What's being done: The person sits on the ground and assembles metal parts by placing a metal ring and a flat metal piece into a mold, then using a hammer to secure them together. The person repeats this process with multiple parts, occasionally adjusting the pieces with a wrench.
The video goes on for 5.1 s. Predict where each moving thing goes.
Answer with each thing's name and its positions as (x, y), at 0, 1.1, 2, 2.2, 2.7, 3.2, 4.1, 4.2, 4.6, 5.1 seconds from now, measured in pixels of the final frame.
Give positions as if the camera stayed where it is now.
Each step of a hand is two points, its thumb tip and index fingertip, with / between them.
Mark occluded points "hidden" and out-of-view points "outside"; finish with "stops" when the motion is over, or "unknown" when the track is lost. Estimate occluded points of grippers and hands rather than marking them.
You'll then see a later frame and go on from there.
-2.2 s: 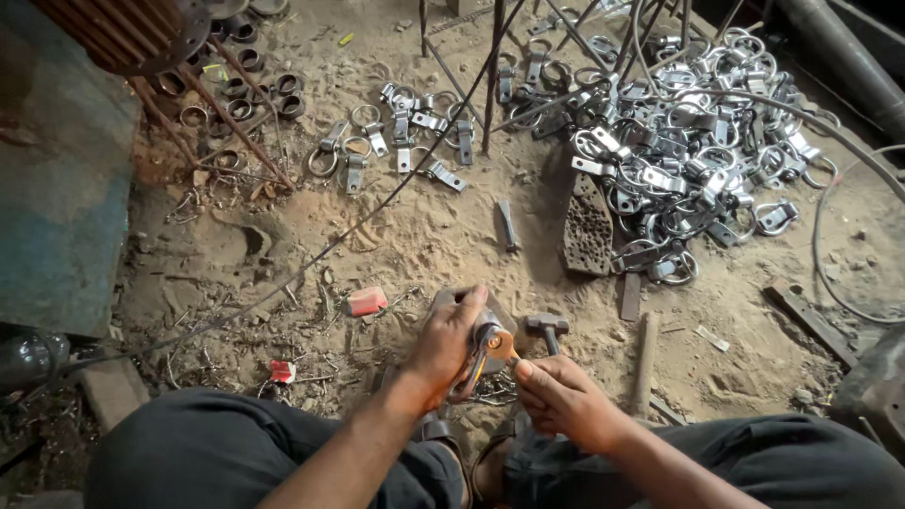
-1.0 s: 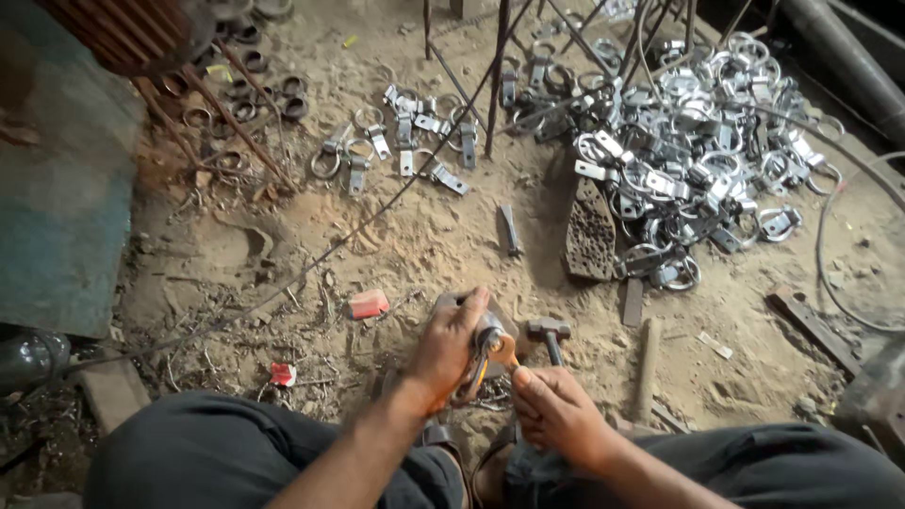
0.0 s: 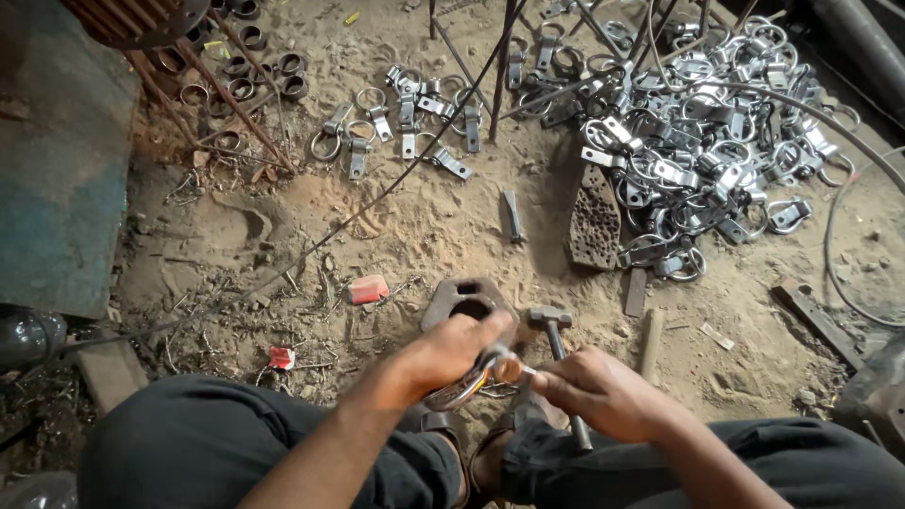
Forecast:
open-ended steel wrench: (529, 372) (535, 363) (526, 353) (528, 360) (523, 361) (519, 352) (520, 370) (519, 366) (533, 345) (549, 323)
shiny metal ring with flat bracket: (481, 370) (481, 363) (471, 336) (479, 354) (479, 359) (481, 342) (481, 352) (482, 352) (487, 334) (508, 329)
left hand: (507, 321)/(496, 367) (503, 303)/(504, 341) (477, 278)/(488, 305) (493, 298)/(493, 339) (496, 307)/(500, 343) (481, 283)/(493, 301) (500, 300)/(502, 341) (494, 296)/(500, 330) (475, 273)/(489, 306) (491, 294)/(505, 286)
right hand: (536, 378)/(570, 400) (540, 372)/(579, 395) (533, 360)/(554, 401) (533, 369)/(562, 399) (532, 368)/(556, 408) (525, 360)/(542, 400) (527, 377)/(549, 416) (527, 374)/(546, 413) (534, 360)/(550, 391) (532, 336)/(521, 340)

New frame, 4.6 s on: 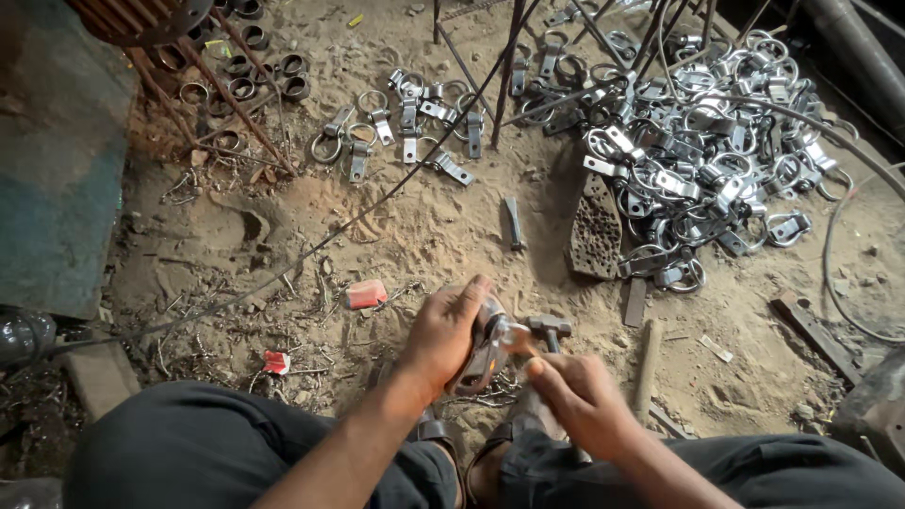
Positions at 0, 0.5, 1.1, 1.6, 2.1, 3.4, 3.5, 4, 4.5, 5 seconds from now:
open-ended steel wrench: (532, 353) (549, 333) (554, 328) (587, 311) (560, 316) (543, 341) (545, 341) (543, 338) (545, 339) (566, 336)
shiny metal ring with flat bracket: (486, 342) (508, 338) (510, 334) (483, 306) (482, 306) (495, 320) (497, 318) (500, 316) (500, 312) (491, 314)
left hand: (476, 280)/(489, 314) (492, 302)/(505, 294) (516, 328)/(516, 309) (465, 277)/(491, 320) (483, 282)/(484, 303) (532, 364)/(517, 321) (535, 365)/(516, 318) (540, 357)/(523, 319) (541, 354)/(524, 312) (527, 359)/(515, 319)
right hand: (533, 369)/(548, 401) (531, 345)/(520, 348) (542, 343)/(529, 348) (594, 333)/(572, 314) (570, 340)/(555, 330) (551, 350)/(551, 351) (552, 349)/(549, 350) (552, 352)/(536, 336) (551, 348)/(531, 339) (574, 338)/(576, 357)

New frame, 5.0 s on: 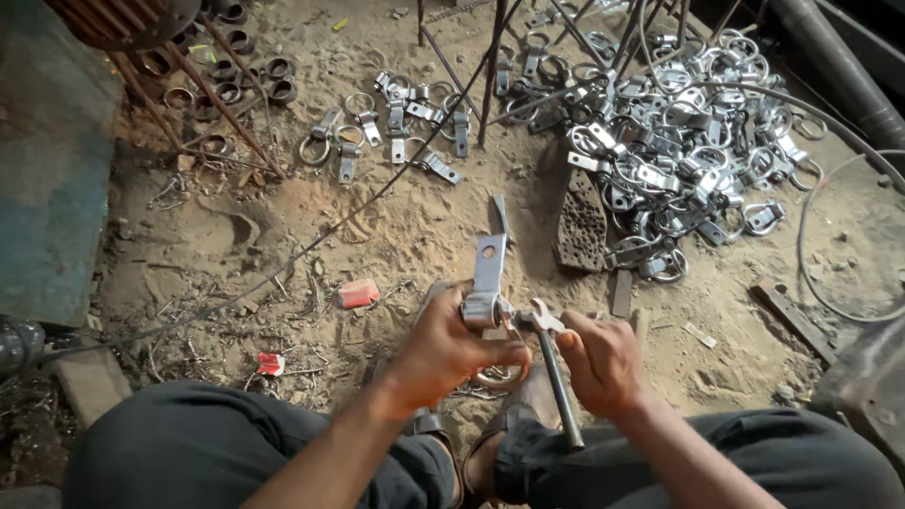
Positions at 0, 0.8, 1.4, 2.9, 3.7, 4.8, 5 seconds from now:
open-ended steel wrench: (557, 327) (540, 337) (547, 329) (549, 342) (554, 334) (538, 342) (537, 340)
shiny metal ring with flat bracket: (484, 307) (491, 319) (482, 308) (501, 333) (489, 308) (493, 320) (493, 315)
left hand: (521, 349)/(507, 311) (526, 360)/(520, 324) (520, 349)/(505, 310) (524, 377)/(521, 357) (530, 355)/(513, 312) (535, 368)/(523, 326) (533, 365)/(518, 322)
right hand: (565, 328)/(567, 347) (547, 341)/(557, 358) (555, 336)/(552, 353) (551, 341)/(555, 340) (558, 341)/(551, 348) (543, 349)/(541, 354) (544, 348)/(542, 362)

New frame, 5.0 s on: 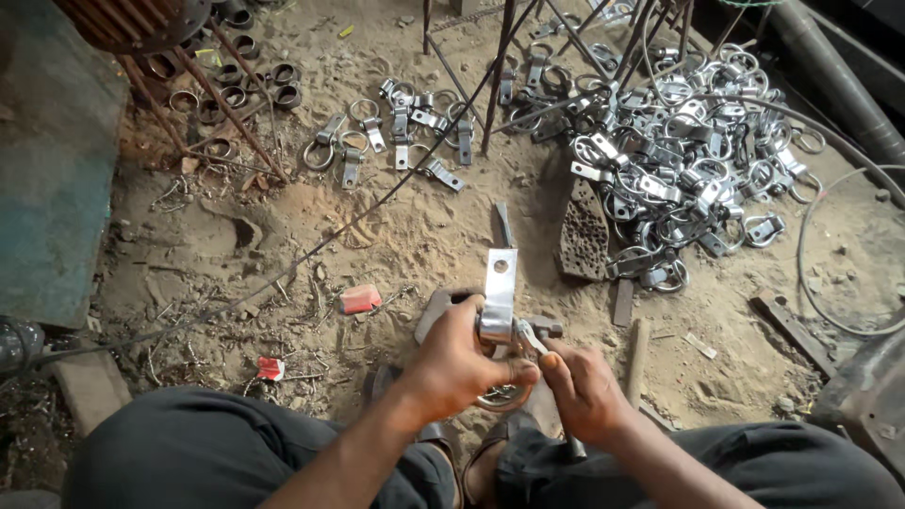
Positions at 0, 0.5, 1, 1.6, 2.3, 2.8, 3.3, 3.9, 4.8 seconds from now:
open-ended steel wrench: (539, 348) (567, 322) (536, 333) (527, 336) (528, 341) (531, 329) (547, 323) (550, 317) (551, 330)
shiny metal ring with flat bracket: (496, 322) (486, 319) (484, 316) (478, 318) (478, 315) (501, 334) (500, 334) (511, 343) (506, 327)
left hand: (536, 373)/(521, 330) (467, 287)/(474, 306) (492, 314)/(499, 301) (464, 292)/(486, 311) (483, 309)/(492, 309) (512, 327)/(513, 299) (495, 323)/(507, 333) (517, 355)/(520, 338) (516, 337)/(513, 312)
right hand: (546, 357)/(543, 370) (552, 339)/(554, 348) (523, 353)/(513, 366) (519, 356)/(506, 357) (519, 358)/(510, 364) (524, 350)/(508, 351) (539, 344)/(524, 344) (549, 336)/(529, 328) (524, 371)/(523, 340)

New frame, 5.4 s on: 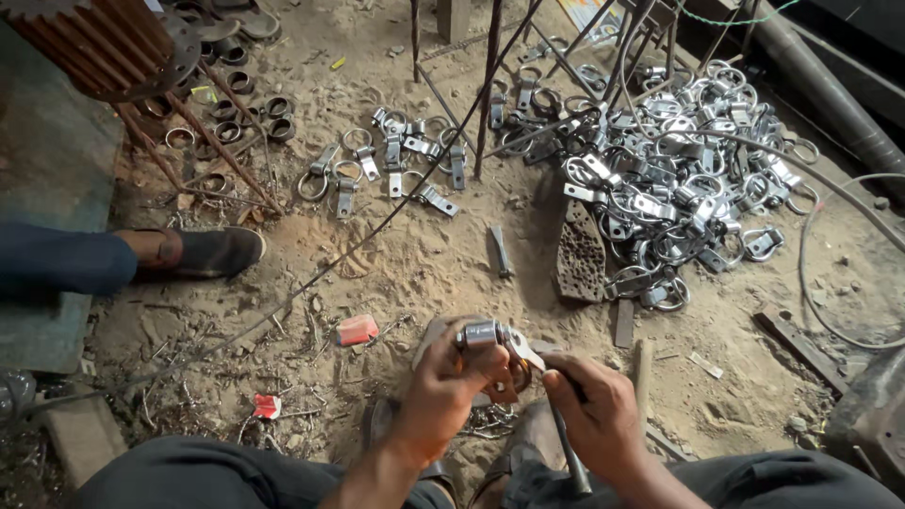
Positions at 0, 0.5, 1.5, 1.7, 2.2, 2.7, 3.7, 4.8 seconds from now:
open-ended steel wrench: (536, 362) (535, 367) (534, 371) (525, 369) (525, 372) (562, 334) (532, 354) (529, 354)
shiny metal ring with flat bracket: (489, 351) (497, 359) (502, 371) (497, 377) (497, 385) (471, 337) (493, 356) (475, 363)
left hand: (497, 351)/(496, 335) (495, 358)/(506, 358) (510, 367)/(518, 371) (502, 358)/(514, 374) (497, 355)/(517, 373) (490, 350)/(480, 333) (496, 370)/(490, 321) (460, 320)/(472, 333)
right hand: (550, 376)/(544, 361) (545, 383)/(536, 366) (544, 379)/(531, 397) (537, 376)/(529, 401) (536, 380)/(535, 400) (574, 369)/(558, 344) (524, 378)/(514, 375) (514, 388)/(511, 384)

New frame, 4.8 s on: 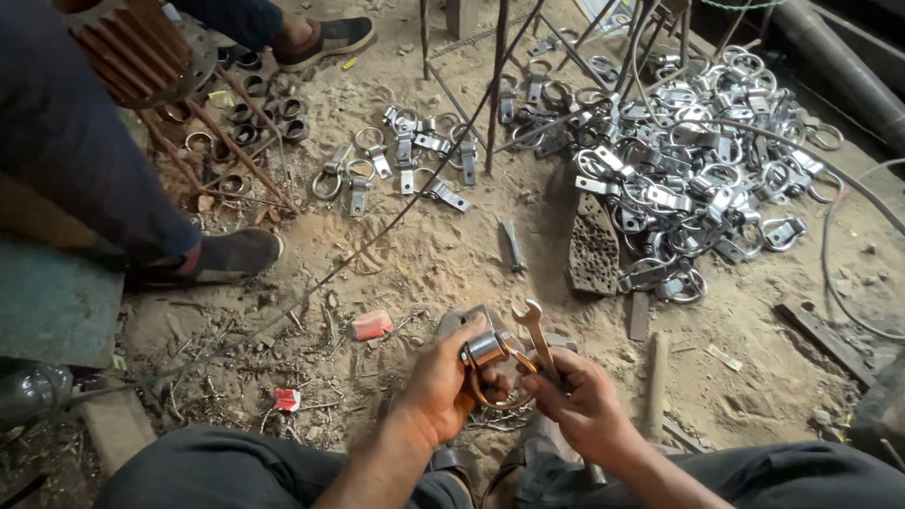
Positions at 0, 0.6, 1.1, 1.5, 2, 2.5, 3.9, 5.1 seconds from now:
open-ended steel wrench: (542, 348) (569, 373) (526, 350) (530, 343) (521, 341) (548, 344) (556, 319) (537, 325)
shiny metal ring with flat bracket: (488, 356) (485, 341) (492, 350) (501, 369) (490, 353) (531, 348) hidden hidden
left hand: (472, 315)/(484, 327) (454, 308)/(480, 329) (487, 348)/(497, 347) (475, 374)/(511, 334) (496, 372)/(478, 331) (460, 379)/(453, 329) (473, 415)/(474, 367) (464, 415)/(463, 368)
right hand: (527, 381)/(524, 377) (571, 377)/(561, 366) (528, 373)/(516, 383) (526, 361)/(513, 375) (518, 364)/(507, 374) (545, 351)/(547, 369) (556, 328)/(539, 330) (540, 338)/(525, 338)

